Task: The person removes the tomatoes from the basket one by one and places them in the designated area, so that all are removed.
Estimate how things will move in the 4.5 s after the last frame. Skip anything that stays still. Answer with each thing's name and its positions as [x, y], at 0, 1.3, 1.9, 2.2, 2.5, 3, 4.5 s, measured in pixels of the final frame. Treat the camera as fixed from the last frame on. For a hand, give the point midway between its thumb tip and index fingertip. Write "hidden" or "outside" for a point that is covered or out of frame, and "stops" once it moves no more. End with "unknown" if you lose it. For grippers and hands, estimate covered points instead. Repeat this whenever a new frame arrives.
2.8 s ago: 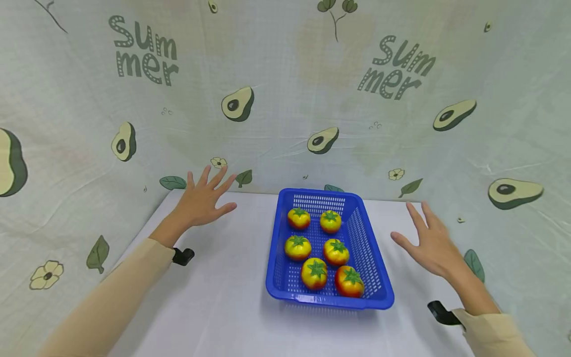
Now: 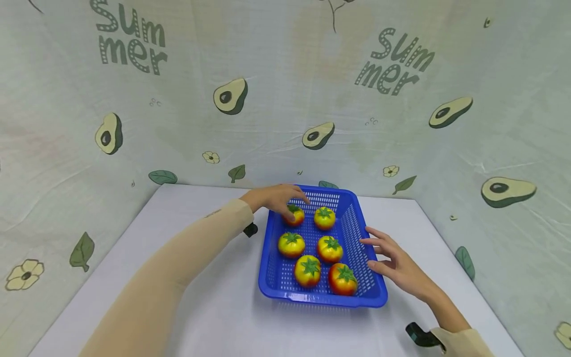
yellow-red tomato: [294, 216] [294, 215] [298, 212] [297, 203] [288, 198] [267, 191] [241, 209]
left hand: [304, 213] [300, 219] [304, 216] [302, 207] [294, 201] [272, 192] [246, 212]

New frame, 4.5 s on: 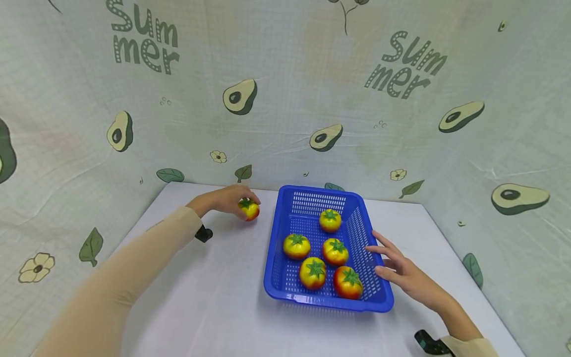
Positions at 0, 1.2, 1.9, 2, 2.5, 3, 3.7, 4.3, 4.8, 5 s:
left hand: [252, 212] [253, 215] [264, 200] [270, 198] [307, 193] [333, 201] [340, 216] [339, 221] stops

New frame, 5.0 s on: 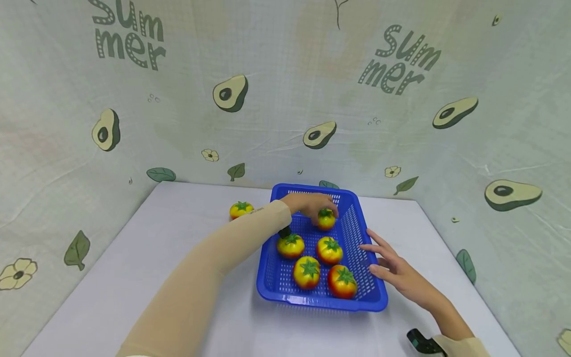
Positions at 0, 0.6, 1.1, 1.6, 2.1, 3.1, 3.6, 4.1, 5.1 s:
yellow-red tomato: [326, 220] [327, 221] [327, 213] [317, 210] [300, 204] [267, 191] [245, 186] [228, 186] [212, 199]
left hand: [330, 223] [332, 223] [332, 218] [323, 214] [306, 207] [270, 194] [247, 190] [229, 189] [213, 203]

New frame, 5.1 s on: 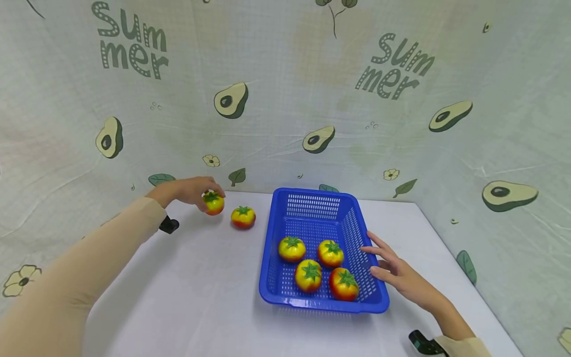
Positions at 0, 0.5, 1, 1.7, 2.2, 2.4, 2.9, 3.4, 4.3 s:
yellow-red tomato: [213, 203] [210, 209] [213, 213] stops
left hand: [214, 207] [212, 212] [214, 215] [215, 216] [216, 213] [218, 209] [240, 205] [269, 217] [301, 251]

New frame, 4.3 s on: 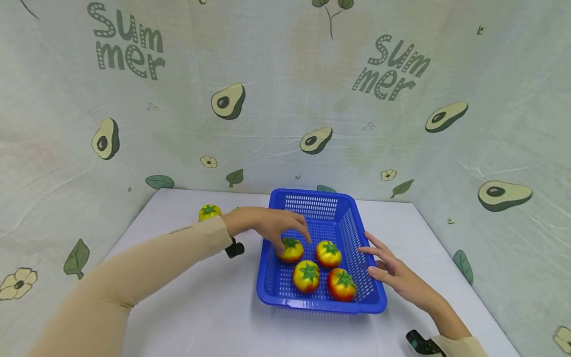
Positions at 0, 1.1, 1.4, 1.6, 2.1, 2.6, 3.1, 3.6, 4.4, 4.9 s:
yellow-red tomato: [290, 251] [290, 251] [291, 251] [293, 246] [282, 220] [252, 201] [218, 194] [199, 199] [181, 208] [179, 212]
left hand: [299, 252] [297, 260] [298, 258] [298, 254] [288, 228] [255, 208] [220, 199] [200, 205] [182, 215] [179, 219]

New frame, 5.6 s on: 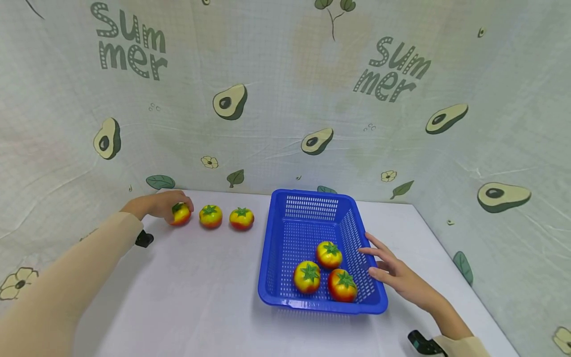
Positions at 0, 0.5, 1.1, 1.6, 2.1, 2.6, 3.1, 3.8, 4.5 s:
left hand: [179, 220] [180, 219] [187, 213] [211, 204] [254, 208] [286, 220] [311, 236] [332, 251] [338, 257]

